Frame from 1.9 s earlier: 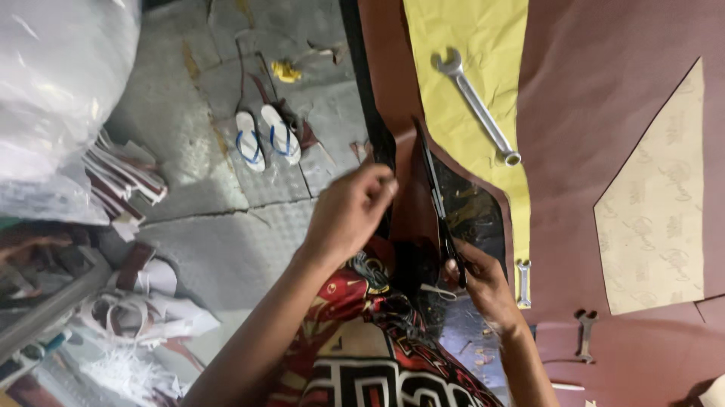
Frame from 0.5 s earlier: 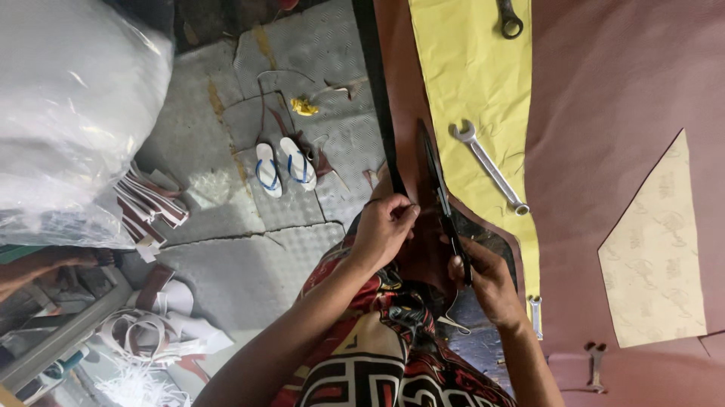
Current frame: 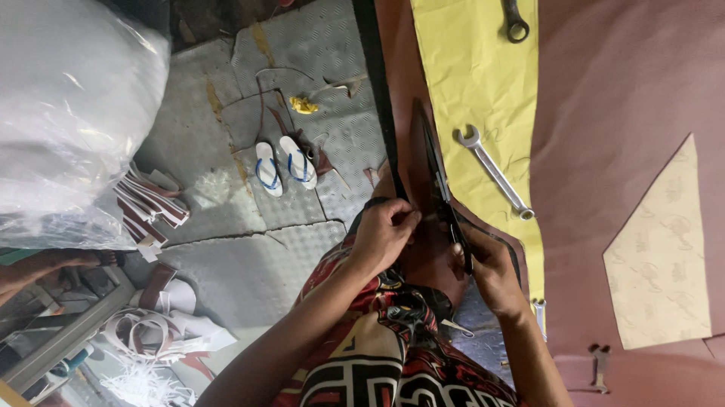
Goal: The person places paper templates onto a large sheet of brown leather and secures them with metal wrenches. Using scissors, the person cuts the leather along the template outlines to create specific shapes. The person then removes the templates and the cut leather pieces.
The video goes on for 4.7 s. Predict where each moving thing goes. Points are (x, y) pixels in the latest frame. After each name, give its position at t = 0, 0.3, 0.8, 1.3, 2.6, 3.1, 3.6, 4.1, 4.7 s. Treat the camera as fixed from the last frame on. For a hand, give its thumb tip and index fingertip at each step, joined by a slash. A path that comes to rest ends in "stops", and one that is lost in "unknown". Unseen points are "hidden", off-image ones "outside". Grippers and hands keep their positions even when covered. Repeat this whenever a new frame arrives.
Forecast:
black tailor's scissors: (444, 192) (442, 181) (437, 162) (424, 144) (416, 101) (419, 63) (509, 260) (553, 242) (413, 248)
long brown leather offcut strip: (424, 220) (422, 223) (424, 221) (423, 222) (417, 220) (413, 219) (430, 182) (455, 199) (381, 150)
left hand: (419, 216)/(415, 221) (419, 216)/(414, 220) (419, 223)/(414, 226) (417, 225)/(414, 228) (415, 224)/(411, 232) (408, 222)/(402, 224) (418, 180)/(412, 128) (444, 183)/(454, 166) (367, 154)/(376, 140)
right hand: (452, 245)/(442, 227) (449, 235)/(440, 211) (444, 219)/(436, 201) (433, 196)/(422, 189) (413, 115)/(413, 119) (424, 99)/(411, 101) (536, 311)/(525, 270) (582, 298)/(578, 230) (454, 282)/(445, 263)

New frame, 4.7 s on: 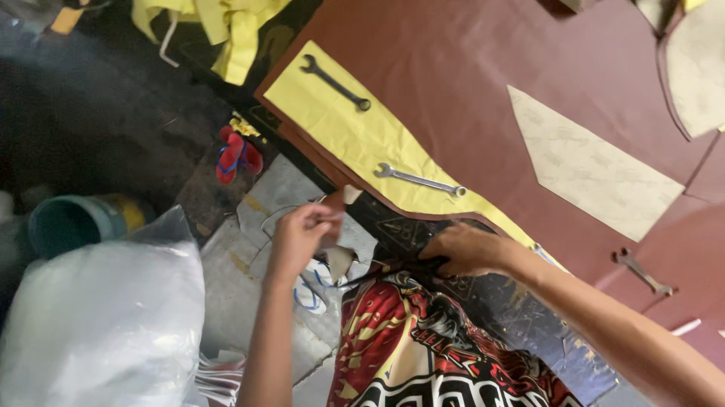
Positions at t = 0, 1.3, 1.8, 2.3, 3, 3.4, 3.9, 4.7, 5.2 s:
black tailor's scissors: (399, 269) (492, 343) (487, 338) (482, 321) (483, 319) (488, 314) (491, 313) (558, 307) (572, 299)
left hand: (328, 229)/(328, 216) (486, 282)/(512, 267) (488, 287)/(516, 266) (485, 286)/(512, 265) (485, 286)/(514, 265) (486, 285)/(514, 265) (486, 284)/(514, 264) (497, 280)/(525, 258) (499, 275)/(524, 253)
right hand: (443, 274)/(429, 265) (478, 378)/(467, 360) (478, 371)/(463, 350) (469, 353)/(461, 336) (468, 350)/(460, 335) (470, 345)/(464, 330) (475, 346)/(465, 330) (588, 350)/(572, 330) (607, 336)/(587, 319)

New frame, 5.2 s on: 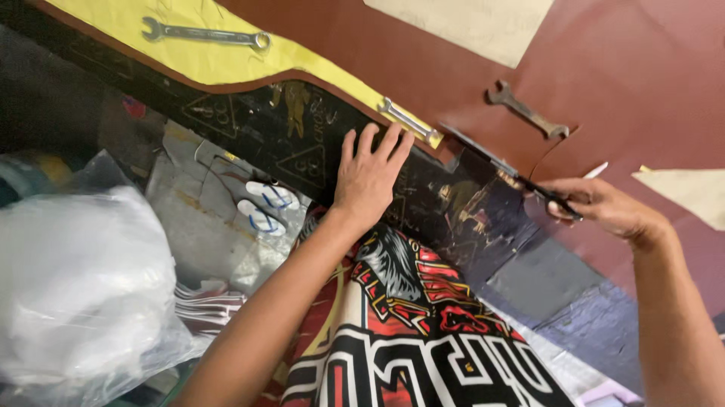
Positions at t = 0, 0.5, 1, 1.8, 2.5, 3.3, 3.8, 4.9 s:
black tailor's scissors: (510, 173) (516, 172) (515, 170) (500, 138) (479, 118) (454, 102) (439, 93) (410, 75)
left hand: (386, 170)/(408, 133) (387, 168)/(408, 130) (387, 170)/(408, 130) (399, 159)/(407, 124) (405, 157)/(409, 122) (408, 152)/(411, 121) (405, 151)/(408, 118) (334, 118)/(319, 80)
right hand: (553, 207)/(532, 192) (556, 211)/(533, 198) (554, 206)/(534, 193) (539, 173)/(522, 164) (525, 148)/(511, 141) (493, 132)/(484, 125) (475, 124)/(465, 115) (442, 106)/(435, 99)

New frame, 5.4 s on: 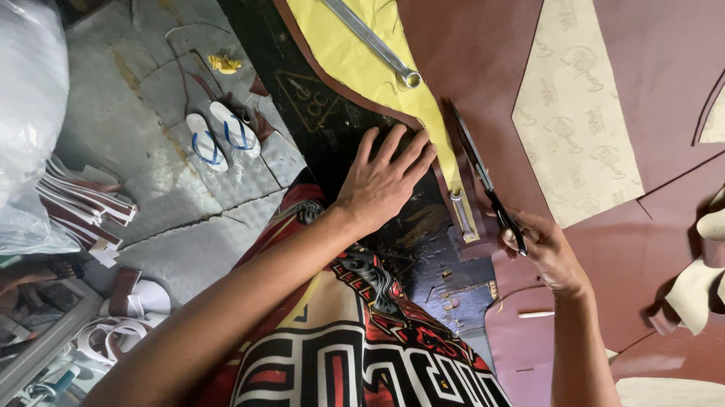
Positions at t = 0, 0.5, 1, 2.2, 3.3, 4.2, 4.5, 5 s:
black tailor's scissors: (488, 183) (491, 169) (480, 161) (452, 153) (430, 113) (425, 66) (418, 53) (408, 11)
left hand: (409, 181)/(429, 147) (407, 180)/(429, 148) (407, 181)/(428, 147) (367, 112)/(361, 11) (368, 114)/(363, 14) (374, 116)/(359, 16) (380, 103)/(357, 6) outside
right hand: (503, 233)/(491, 209) (511, 217)/(500, 192) (498, 211)/(486, 187) (461, 205)/(452, 187) (435, 169)/(425, 156) (436, 123)/(420, 115) (431, 108)/(418, 99) (419, 59)/(410, 55)

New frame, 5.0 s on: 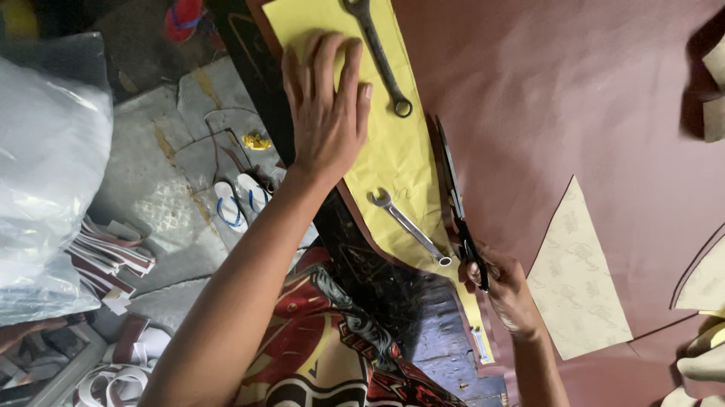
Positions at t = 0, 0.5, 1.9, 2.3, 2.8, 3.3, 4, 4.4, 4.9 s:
black tailor's scissors: (458, 207) (452, 179) (429, 107) (421, 78) (413, 61) (498, 198) (436, 370) (436, 376) (502, 372)
dark combination wrench: (379, 54) (379, 54) (379, 54) (379, 54) (379, 54) (379, 54) (320, 204) (521, 305) (633, 363)
left hand: (368, 83)/(357, 41) (367, 82)/(353, 40) (363, 89)/(347, 42) (364, 91)/(349, 47) (361, 92)/(346, 46) (354, 93)/(349, 51) (315, 198)/(324, 186) (494, 268)/(499, 271) (415, 236)/(435, 228)
right hand: (466, 259)/(455, 234) (463, 235)/(448, 217) (436, 163)/(430, 145) (428, 135)/(419, 127) (419, 118)/(412, 111) (491, 250)/(480, 232) (415, 393)/(408, 375) (408, 388)/(405, 371) (469, 372)/(476, 372)

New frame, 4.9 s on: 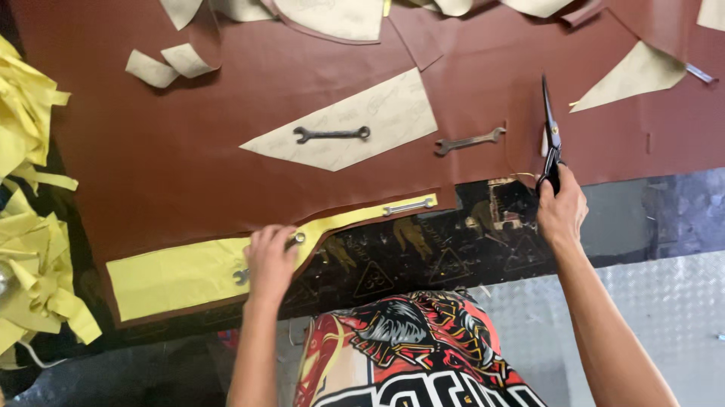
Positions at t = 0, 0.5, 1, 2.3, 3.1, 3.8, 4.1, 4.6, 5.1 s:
black tailor's scissors: (552, 138) (539, 162) (512, 162) (514, 163) (537, 128) (542, 97) stops
large silver combination wrench: (270, 258) (270, 258) (270, 258) (270, 258) (270, 258) (258, 213) (285, 221) (245, 109) (234, 97)
rusty open-ended wrench: (470, 141) (470, 141) (470, 141) (470, 141) (470, 141) (470, 141) (488, 134) (425, 145) (404, 84)
small brown leather scrap: hidden hidden (426, 175) (431, 177) (339, 262) hidden hidden hidden hidden
left hand: (299, 244)/(297, 227) (314, 224)/(309, 212) (433, 200)/(428, 185) (433, 197)/(434, 186) (329, 271)/(331, 267) (263, 230)/(263, 218) (294, 222)/(292, 217) (255, 119)/(256, 114) (261, 176)/(271, 164)
right hand: (546, 179)/(559, 166) (569, 199)/(554, 194) (546, 186)/(526, 185) (551, 192)/(528, 188) (565, 170)/(554, 158) (527, 146)/(527, 122) (510, 137)/(506, 130) (428, 153)/(427, 138) (416, 111)/(408, 95)

